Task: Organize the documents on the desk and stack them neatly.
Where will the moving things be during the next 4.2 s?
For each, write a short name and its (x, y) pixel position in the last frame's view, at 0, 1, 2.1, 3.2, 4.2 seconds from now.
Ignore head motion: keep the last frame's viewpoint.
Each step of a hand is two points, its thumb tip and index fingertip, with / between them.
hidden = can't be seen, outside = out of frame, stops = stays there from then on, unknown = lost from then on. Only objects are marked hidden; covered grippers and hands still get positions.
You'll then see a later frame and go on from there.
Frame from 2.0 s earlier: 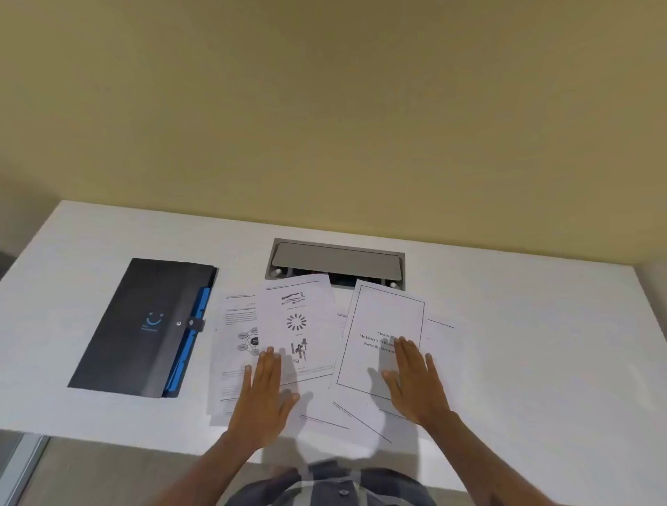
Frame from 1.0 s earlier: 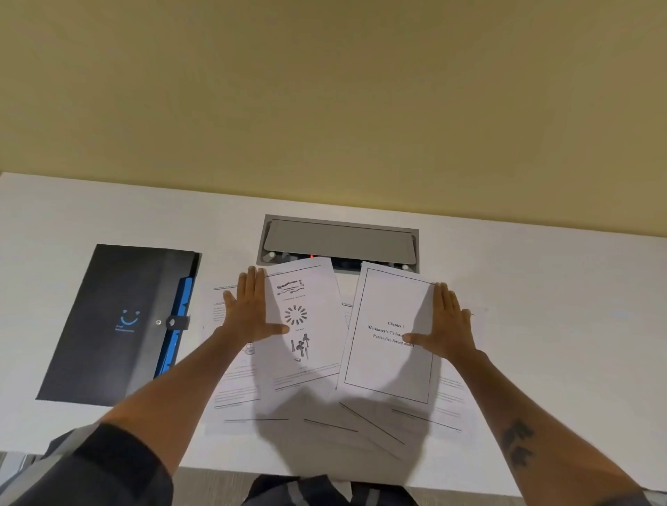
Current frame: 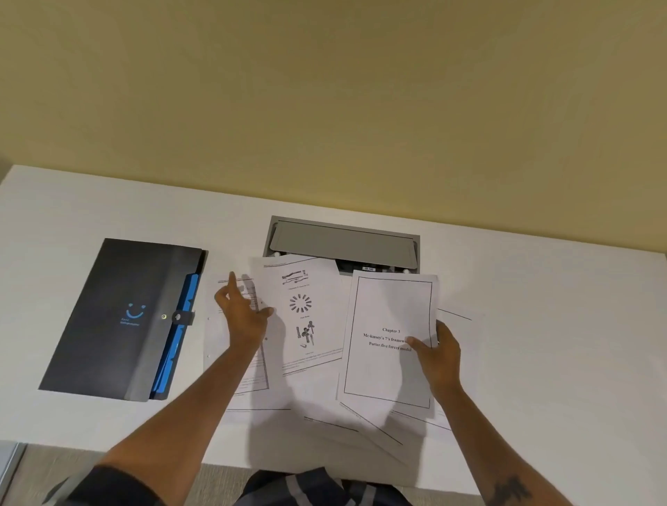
paper stack with chapter title page: (390, 339) (311, 390) (309, 410) (333, 418) (298, 421)
sheet with list and paragraphs: (466, 349) (466, 349) (442, 389) hidden hidden
sheet with dense text: hidden (411, 394) (411, 394) (411, 394) (398, 408)
left hand: (277, 308)/(237, 277) (275, 377)/(269, 368) (269, 405)/(261, 398) (288, 406)/(287, 389) (252, 424)/(248, 409)
right hand: (409, 341)/(420, 325) (321, 378)/(333, 351) (450, 378)/(473, 331) (373, 390)/(360, 382) (410, 393)/(431, 349)

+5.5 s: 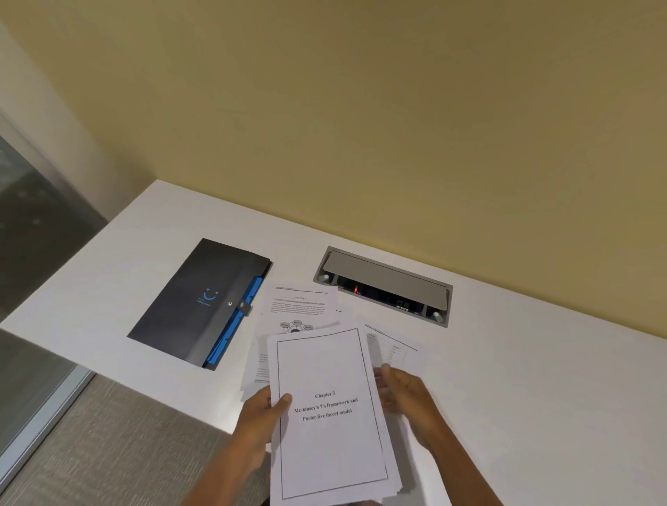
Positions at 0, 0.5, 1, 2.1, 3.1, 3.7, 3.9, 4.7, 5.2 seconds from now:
paper stack with chapter title page: (329, 412) (299, 413) (305, 399) (286, 397) (246, 384) (291, 373) (307, 374) (367, 343) (359, 349)
sheet with printed table: (396, 353) (379, 374) (393, 373) hidden hidden hidden hidden hidden hidden
sheets with bubble diagram: (292, 318) (292, 318) (292, 318) (296, 293) (306, 330) (340, 330) hidden hidden hidden
left hand: (290, 397)/(290, 389) (259, 405)/(261, 398) (265, 391)/(266, 384) (251, 387)/(252, 378) (212, 373)/(218, 363) (259, 360)/(258, 353) (275, 358)/(271, 357) (333, 336)/(329, 315) (323, 344)/(326, 326)
right hand: (378, 369)/(368, 376) (381, 396)/(419, 345) (400, 399)/(414, 381) (335, 330)/(337, 330) (321, 354)/(331, 348) (327, 355)/(328, 348) (356, 346)/(336, 353) (383, 361)/(401, 346) (377, 367)/(388, 355)

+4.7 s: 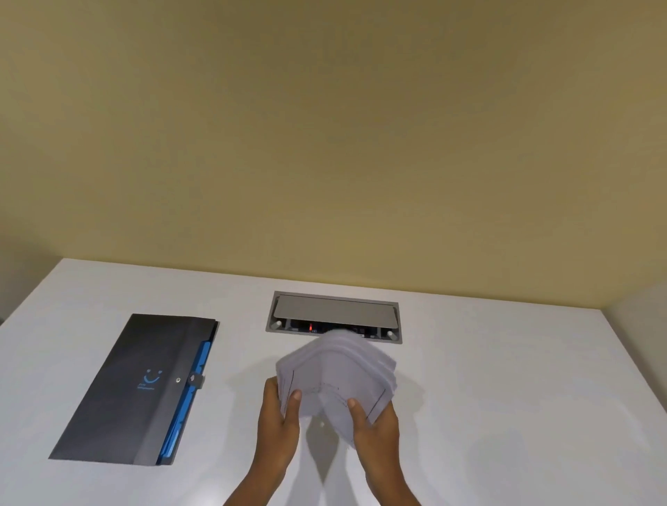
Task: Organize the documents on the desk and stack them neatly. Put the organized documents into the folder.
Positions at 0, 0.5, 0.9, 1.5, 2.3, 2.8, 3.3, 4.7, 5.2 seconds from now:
black folder with blue dividers: (140, 386) (140, 386) (140, 386) (138, 384) (147, 381) (251, 390) (318, 395) (319, 390) (328, 394)
paper stack with chapter title page: (333, 384) (327, 392) (324, 402) (335, 432) (355, 425) (388, 382) (390, 359) (345, 388) (329, 356)
left hand: (298, 387)/(290, 368) (290, 398)/(289, 379) (278, 410)/(285, 396) (179, 426)/(169, 398) (173, 411)/(171, 373) (250, 401)/(246, 368) (316, 413)/(310, 377) stops
right hand: (352, 397)/(365, 378) (348, 405)/(355, 389) (339, 414)/(338, 408) (360, 446)/(360, 430) (381, 442)/(375, 427) (415, 389)/(418, 371) (413, 361)/(417, 344) (349, 384)/(356, 360) (325, 390)/(335, 367)

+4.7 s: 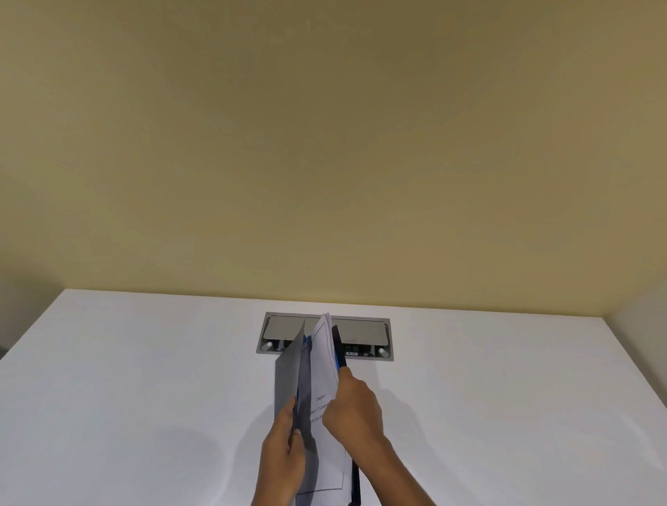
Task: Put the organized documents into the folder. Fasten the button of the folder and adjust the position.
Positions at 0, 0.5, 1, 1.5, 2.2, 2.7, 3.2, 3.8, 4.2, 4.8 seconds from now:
black folder with blue dividers: (300, 412) (310, 417) (302, 422) (281, 442) (270, 435) (266, 433) (266, 430) (270, 431) (259, 431) (174, 404)
paper stack with chapter title page: (325, 409) (311, 376) (323, 381) hidden hidden hidden hidden hidden hidden hidden
left hand: (297, 432)/(292, 400) (299, 435)/(294, 402) (303, 442)/(302, 409) (286, 476)/(282, 435) (275, 492)/(265, 447) (275, 491)/(265, 447) (276, 496)/(266, 448) (238, 462)/(225, 440) (223, 450)/(224, 461) (136, 431)/(126, 458)
right hand: (328, 405)/(336, 379) (307, 412)/(318, 387) (306, 417)/(319, 395) (342, 459)/(342, 439) (333, 448)/(332, 443) (318, 437)/(321, 435) (316, 436)/(322, 429) (326, 450)/(337, 438) (318, 452)/(319, 442) (229, 415)/(232, 407)

